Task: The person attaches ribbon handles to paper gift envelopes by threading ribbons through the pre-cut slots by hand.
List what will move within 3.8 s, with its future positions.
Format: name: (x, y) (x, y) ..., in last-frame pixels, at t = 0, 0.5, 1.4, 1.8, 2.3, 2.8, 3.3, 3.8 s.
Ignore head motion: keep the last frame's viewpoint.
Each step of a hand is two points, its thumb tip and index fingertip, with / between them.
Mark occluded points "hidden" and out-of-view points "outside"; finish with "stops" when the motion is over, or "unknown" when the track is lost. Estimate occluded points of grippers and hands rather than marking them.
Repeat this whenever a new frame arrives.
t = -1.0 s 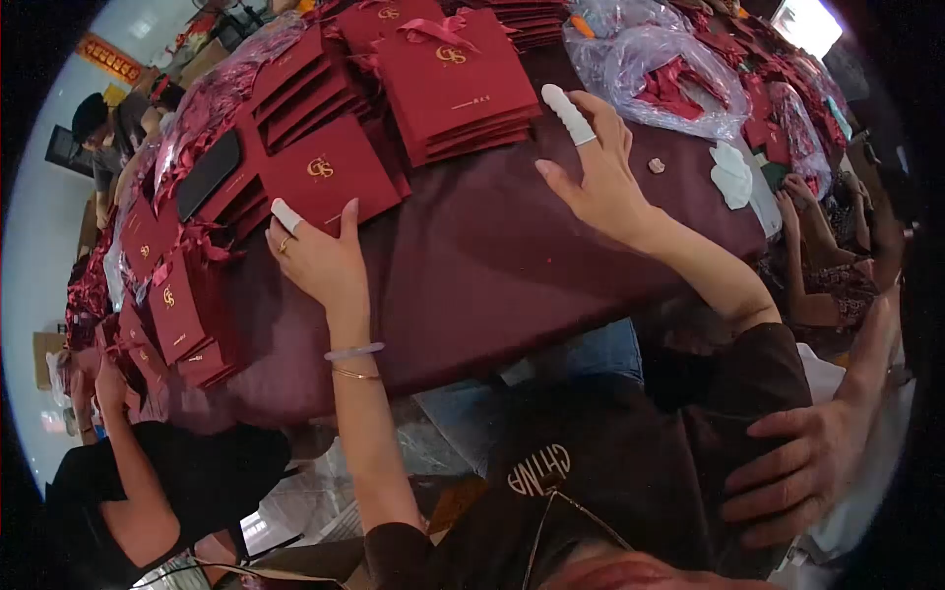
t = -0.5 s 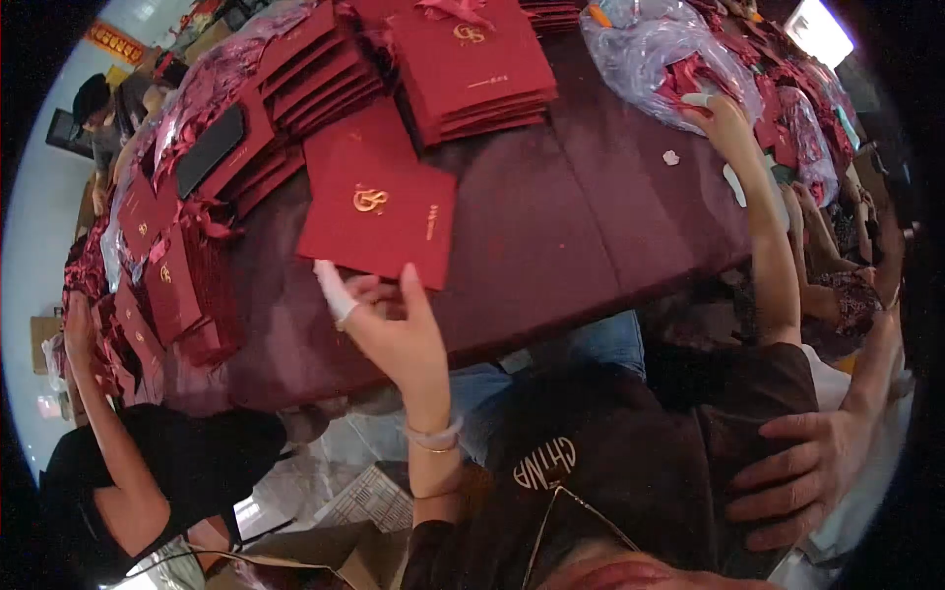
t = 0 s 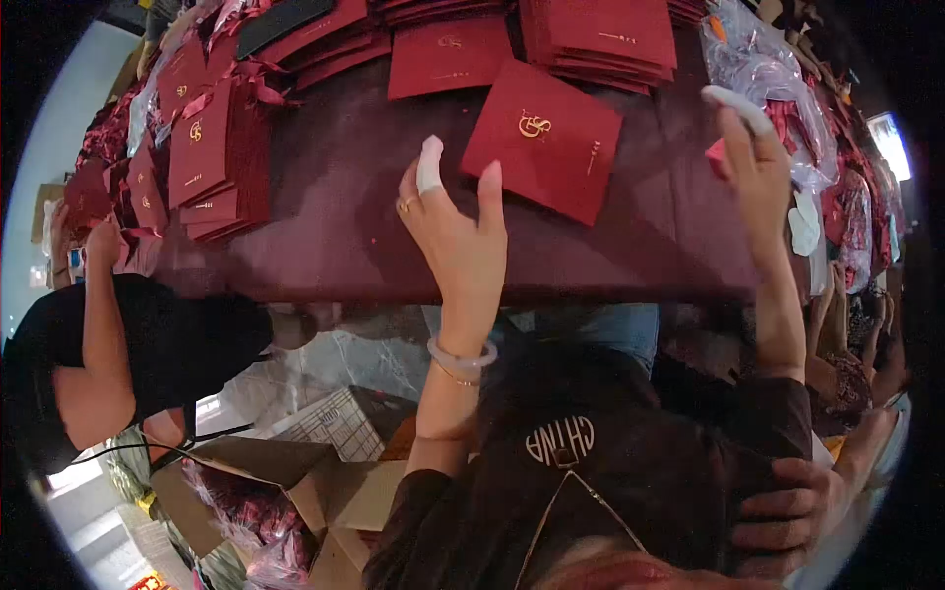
red paper gift envelope with gold logo: (540, 142) (561, 187) (552, 207) (548, 209) (542, 204) (549, 205) stops
red satin ribbon: (718, 156) (668, 217) (658, 220) stops
left hand: (497, 176)/(438, 148) (539, 242)/(510, 213) (516, 264)/(495, 220) (526, 299)/(498, 224) (533, 300)/(494, 226) (516, 268)/(496, 224) stops
right hand: (726, 118)/(714, 97) (551, 204)/(543, 185) (551, 249)/(544, 234) stops

